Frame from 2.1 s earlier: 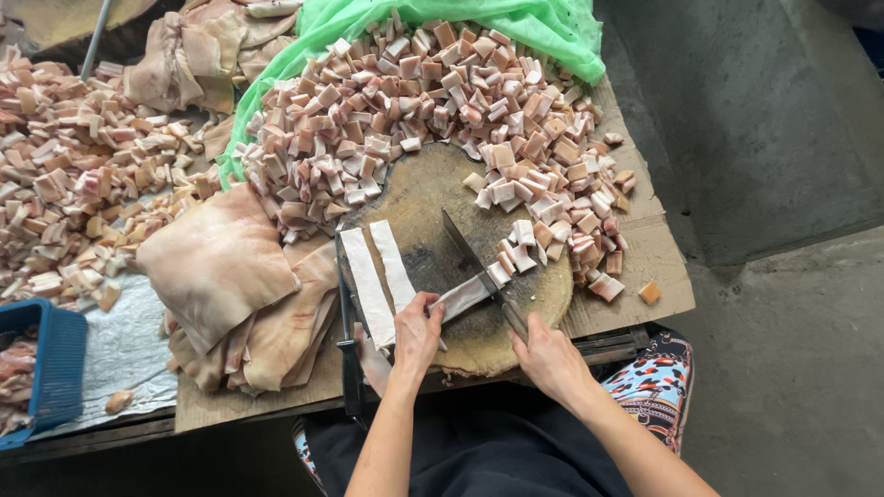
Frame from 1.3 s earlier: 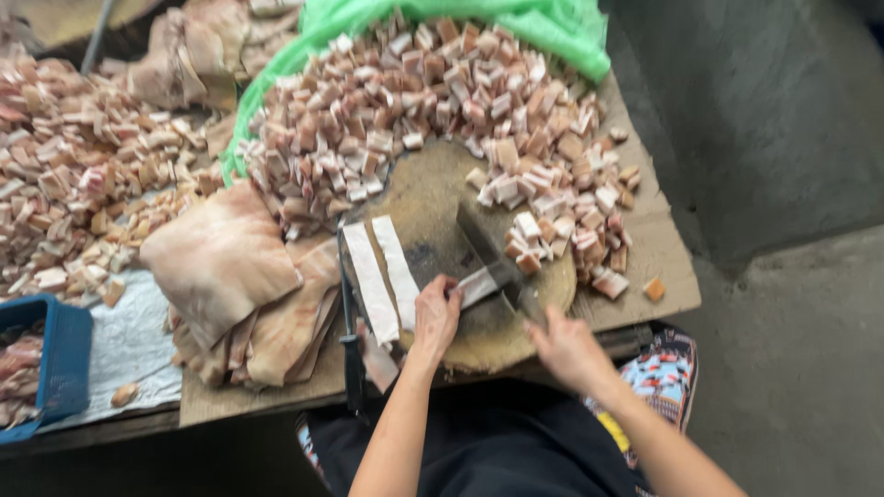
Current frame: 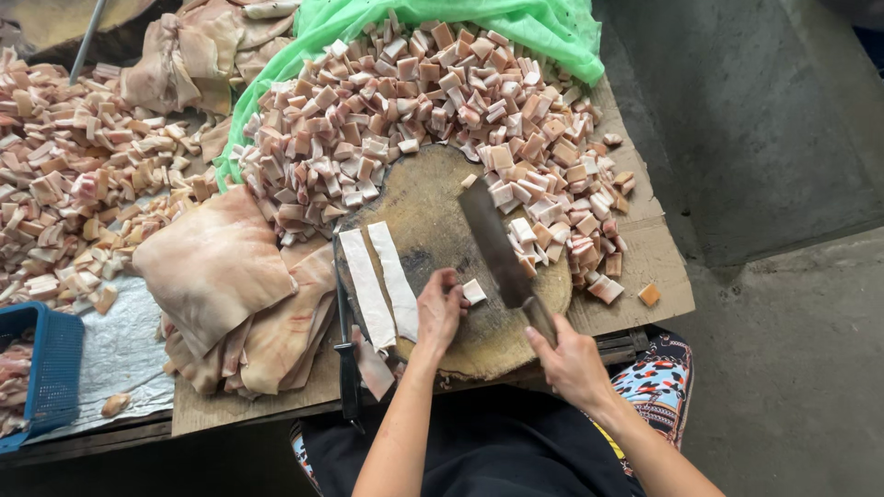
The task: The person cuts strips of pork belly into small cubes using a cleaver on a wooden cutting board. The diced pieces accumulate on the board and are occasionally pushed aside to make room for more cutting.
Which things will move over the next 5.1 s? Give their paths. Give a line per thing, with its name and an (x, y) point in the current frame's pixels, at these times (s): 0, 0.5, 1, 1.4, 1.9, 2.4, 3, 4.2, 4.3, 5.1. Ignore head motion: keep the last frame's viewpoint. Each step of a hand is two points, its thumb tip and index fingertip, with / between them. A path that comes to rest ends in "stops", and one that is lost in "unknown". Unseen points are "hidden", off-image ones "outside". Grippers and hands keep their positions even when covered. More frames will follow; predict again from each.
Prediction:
steel cleaver: (503, 257) (554, 278) (542, 285) (553, 269) (539, 265) (500, 268) (493, 265) (484, 262) (493, 254) (487, 218)
pork strip with pointed end: (394, 279) (394, 279) (410, 298) (434, 324) (466, 310) (454, 306) (450, 306) (459, 295) (454, 308) (462, 301)
left hand: (457, 289)/(453, 276) (526, 276)/(495, 235) (389, 231)/(374, 216) (445, 261)/(442, 246) (409, 308)/(402, 301) (399, 311)/(391, 307) (409, 323)/(401, 318) (427, 320)/(419, 313) (431, 317)/(423, 312) (447, 308)/(439, 304)
right hand: (531, 333)/(538, 337) (562, 350)/(574, 344) (562, 353)/(575, 342) (567, 343)/(581, 335) (563, 331)/(575, 329) (533, 326)/(550, 318) (525, 326)/(541, 325) (512, 320)/(528, 312) (526, 320)/(539, 305) (519, 323)/(533, 324)

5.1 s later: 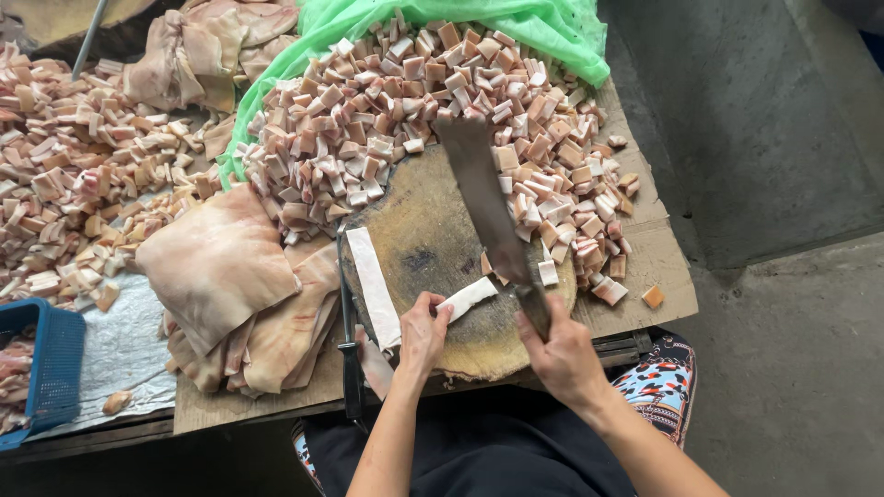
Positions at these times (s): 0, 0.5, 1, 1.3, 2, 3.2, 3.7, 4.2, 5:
steel cleaver: (490, 214) (485, 206) (475, 232) (462, 278) (468, 311) (500, 193) (484, 195) (482, 227) (468, 227)
straight pork strip: (373, 287) (373, 287) (373, 287) (373, 287) (375, 283) (430, 301) (425, 302) (423, 306) (434, 302)
left hand: (449, 305)/(441, 301) (453, 298)/(447, 295) (446, 292)/(448, 288) (451, 298)/(446, 288) (396, 311)/(370, 312) (394, 316)/(390, 310) (393, 315)/(391, 313) (394, 314)/(392, 309) (410, 304)/(406, 298)
right hand: (522, 321)/(536, 322) (522, 316)/(535, 317) (519, 327)/(531, 326) (489, 334)/(510, 326) (513, 370)/(529, 360) (526, 300)/(542, 297) (524, 301)/(537, 293) (519, 306)/(531, 299) (499, 313)/(510, 314)

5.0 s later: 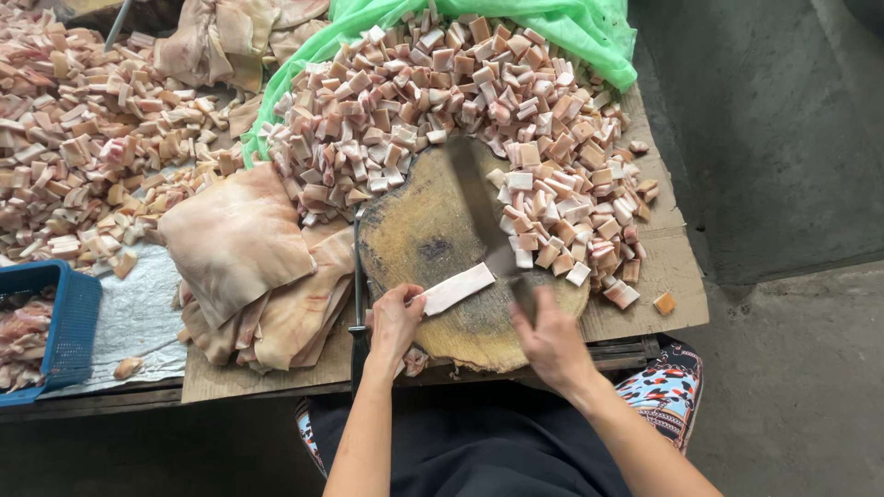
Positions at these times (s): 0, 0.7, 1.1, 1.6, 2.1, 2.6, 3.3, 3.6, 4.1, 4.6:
steel cleaver: (486, 221) (476, 266) (485, 203) (462, 220) (477, 266) (608, 231) (584, 211) (573, 206) (530, 198) (569, 213)
heap of diced pork: (454, 119) (454, 119) (454, 119) (454, 119) (454, 119) (454, 119) (475, 132) (465, 138) (483, 119) (478, 121)
left hand: (423, 295)/(419, 289) (431, 295)/(427, 294) (438, 293)/(437, 294) (441, 296)/(440, 298) (440, 293)/(438, 292) (545, 294)/(502, 237) (500, 158)/(531, 126) (467, 134)/(495, 99) (452, 143)/(476, 125) (509, 245)/(523, 223)
right hand: (513, 308)/(523, 309) (503, 321)/(524, 314) (517, 314)/(531, 310) (513, 324)/(522, 310) (516, 330)/(523, 328) (611, 295)/(625, 295) (584, 268)/(603, 270) (581, 263)/(599, 269) (565, 252)/(574, 256) (587, 278)/(595, 281)

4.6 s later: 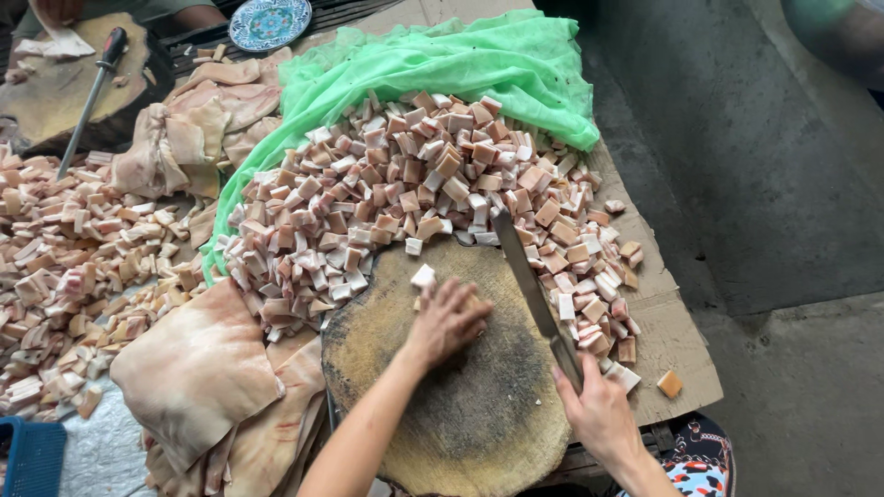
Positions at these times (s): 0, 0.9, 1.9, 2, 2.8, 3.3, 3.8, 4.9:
steel cleaver: (533, 294) (521, 316) (503, 365) (497, 365) (501, 367) (564, 359) (560, 361) (559, 352)
large square pork skin slab: (196, 370) (196, 370) (185, 370) (180, 369) (97, 430) (440, 387) (462, 373) (450, 352)
left hand: (477, 326)/(490, 300) (354, 252)/(350, 249) (285, 377)/(241, 351) (263, 379)/(237, 351) (36, 379)/(38, 355) (344, 324)/(381, 328) (451, 429)/(448, 399) (374, 308)/(371, 299)
right hand: (559, 372)/(570, 369) (542, 387)/(562, 373) (541, 444)/(559, 416) (536, 443)/(555, 416) (536, 447)/(559, 411) (585, 450)/(600, 427) (582, 450)/(597, 434) (575, 436)/(591, 416)

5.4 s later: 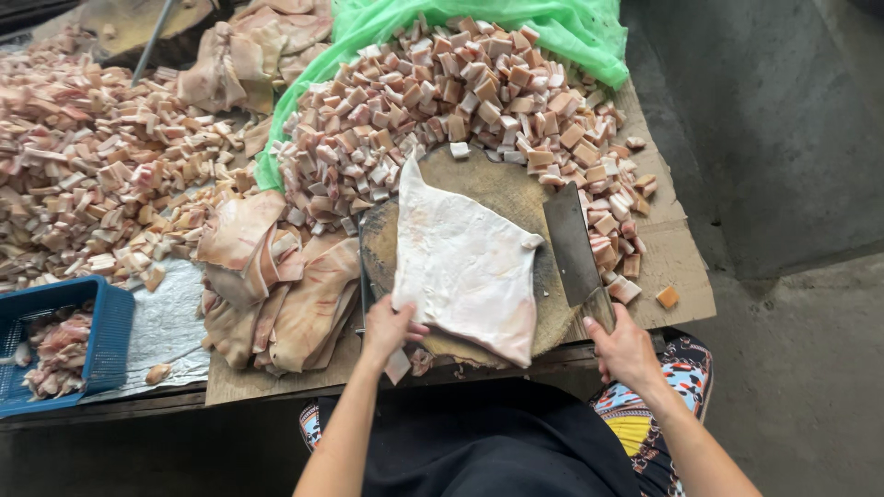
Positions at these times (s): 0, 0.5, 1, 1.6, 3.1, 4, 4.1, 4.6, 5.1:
steel cleaver: (576, 254) (531, 267) (533, 269) (509, 261) (429, 250) (457, 261) (453, 225) (452, 264) (500, 204)
large square pork skin slab: (463, 269) (497, 277) (497, 277) (511, 281) (503, 280) (499, 270) (496, 271) (486, 268) (486, 268)
tapered pork edge strip: hidden hidden hidden hidden hidden (423, 281) (416, 281) (420, 311) (399, 306)
left hand: (411, 303)/(412, 297) (432, 262)/(435, 265) (387, 242)/(382, 237) (438, 246)/(416, 230) (409, 252)/(395, 237) (419, 281)/(416, 266) (419, 287)/(417, 274) (409, 320)/(407, 304) (394, 315)/(392, 300)
right hand: (584, 317)/(593, 309) (552, 328)/(567, 313) (570, 329)/(581, 317) (547, 321)/(562, 313) (464, 305)/(479, 297) (491, 323)/(504, 312) (502, 313)/(514, 304) (486, 324)/(503, 317) (547, 350)/(557, 333)

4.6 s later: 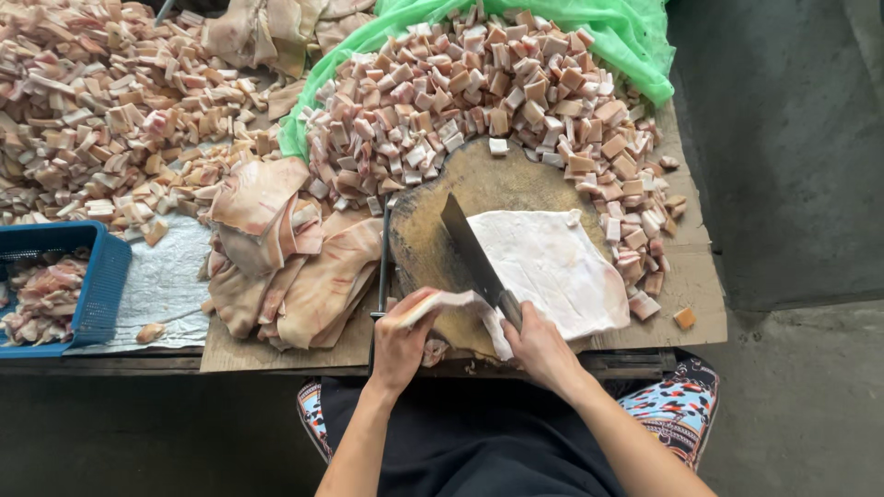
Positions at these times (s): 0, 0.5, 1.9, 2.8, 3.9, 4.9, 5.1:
steel cleaver: (477, 258) (552, 204) (484, 239) (515, 231) (514, 231) (537, 170) (739, 95)
tapered pork edge strip: (456, 301) (436, 294) (437, 255) stops
long white pork strip: hidden hidden hidden (475, 270) (482, 307) (430, 274) (437, 280)
left hand: (436, 309)/(435, 293) (421, 302)/(420, 287) (458, 244)/(443, 230) (448, 232)/(444, 229) (471, 320)/(477, 303) (408, 230)/(399, 223) (409, 237)/(382, 203)
right hand: (505, 322)/(521, 318) (585, 356)/(592, 340) (508, 298)/(523, 293) (545, 312)/(555, 315) (533, 296)/(546, 298) (576, 284)/(586, 283) (599, 257)/(610, 248)

